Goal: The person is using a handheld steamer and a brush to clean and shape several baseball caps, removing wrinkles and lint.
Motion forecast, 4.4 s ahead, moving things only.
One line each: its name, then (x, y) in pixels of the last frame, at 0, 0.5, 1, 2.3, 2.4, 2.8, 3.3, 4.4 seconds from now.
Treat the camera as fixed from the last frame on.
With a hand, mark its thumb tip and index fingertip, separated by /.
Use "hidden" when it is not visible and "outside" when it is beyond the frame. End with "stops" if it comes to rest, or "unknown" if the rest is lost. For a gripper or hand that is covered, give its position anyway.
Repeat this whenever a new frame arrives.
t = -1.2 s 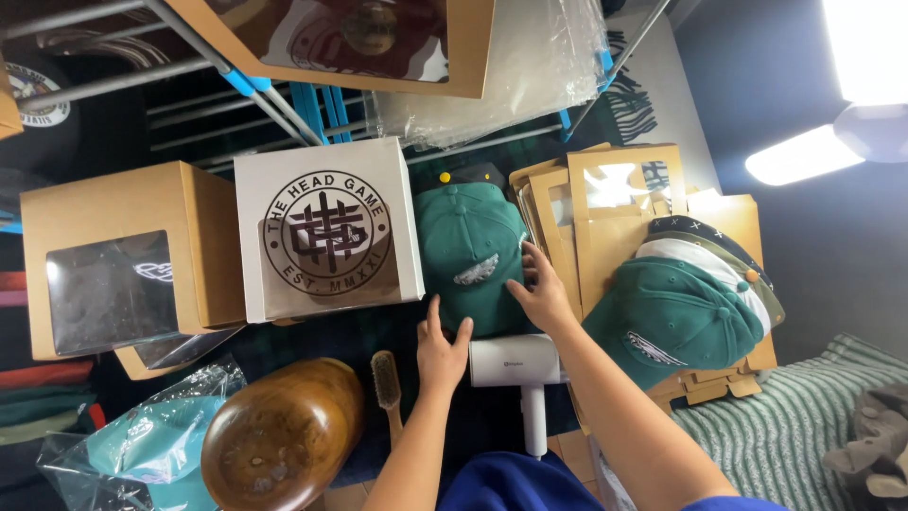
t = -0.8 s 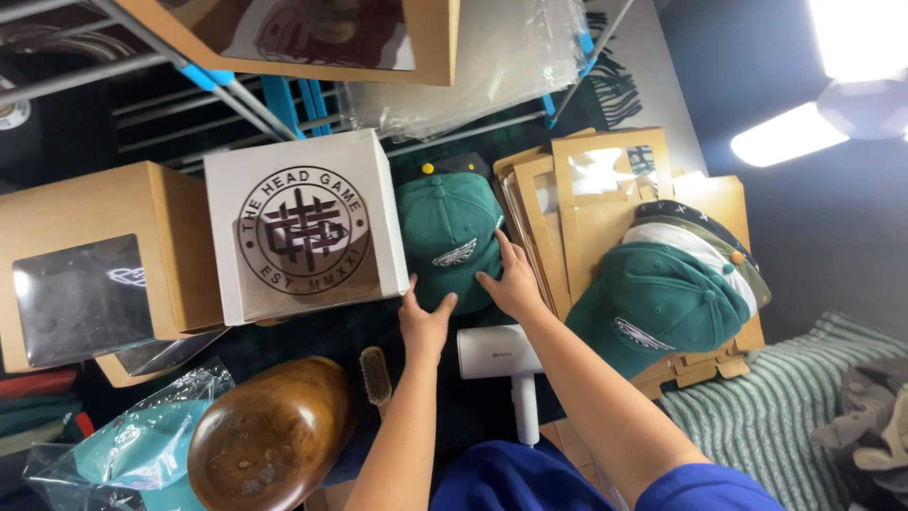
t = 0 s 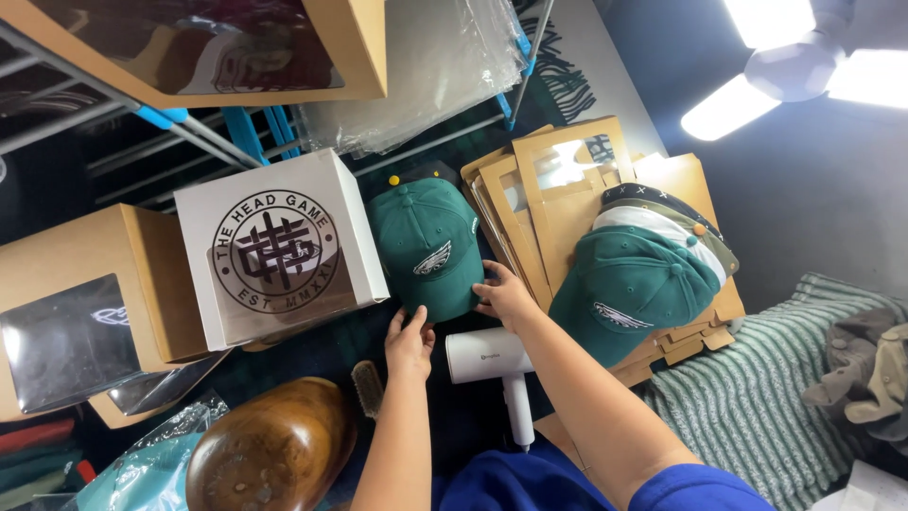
green baseball cap with eagle logo: (629, 292) (629, 292) (629, 292) (421, 445) (368, 454) (268, 459) (267, 479) (267, 470)
left hand: (426, 304)/(406, 309) (426, 302)/(406, 304) (436, 314)/(411, 314) (357, 410)/(366, 384) (288, 432)/(297, 404) (179, 467)/(192, 445) outside/(198, 480) (357, 476)/(245, 493)
right hand: (472, 283)/(486, 261) (472, 279)/(481, 255) (496, 305)/(496, 277) (499, 379)/(497, 377) (450, 375)/(449, 369) (355, 361)/(356, 349) (315, 376)/(321, 363) (212, 436)/(213, 417)

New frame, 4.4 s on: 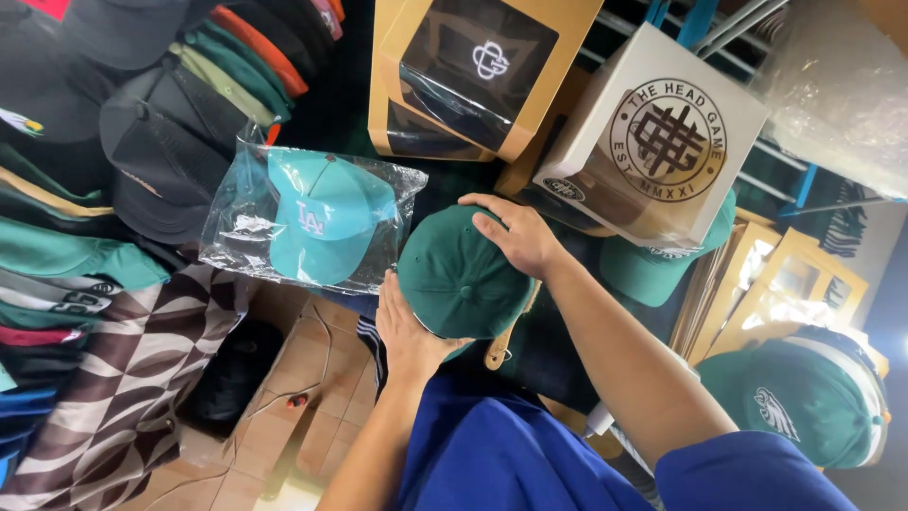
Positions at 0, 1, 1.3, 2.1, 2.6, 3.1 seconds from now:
green baseball cap with eagle logo: (463, 275) (489, 292) (479, 288) (476, 300) (478, 288) (476, 285)
wooden-handled brush: (511, 326) (517, 302) (539, 311) (522, 301) (505, 265) (546, 311)
left hand: (477, 338)/(392, 270) (502, 257)/(517, 235) (491, 250)/(511, 230) (477, 239)/(498, 216) (453, 212)/(470, 199) (454, 209)/(465, 199)
right hand: (474, 215)/(462, 199) (491, 321)/(519, 316) (518, 341)/(528, 333) (511, 345)/(520, 323) (521, 299)/(520, 270) (532, 344)/(539, 321)

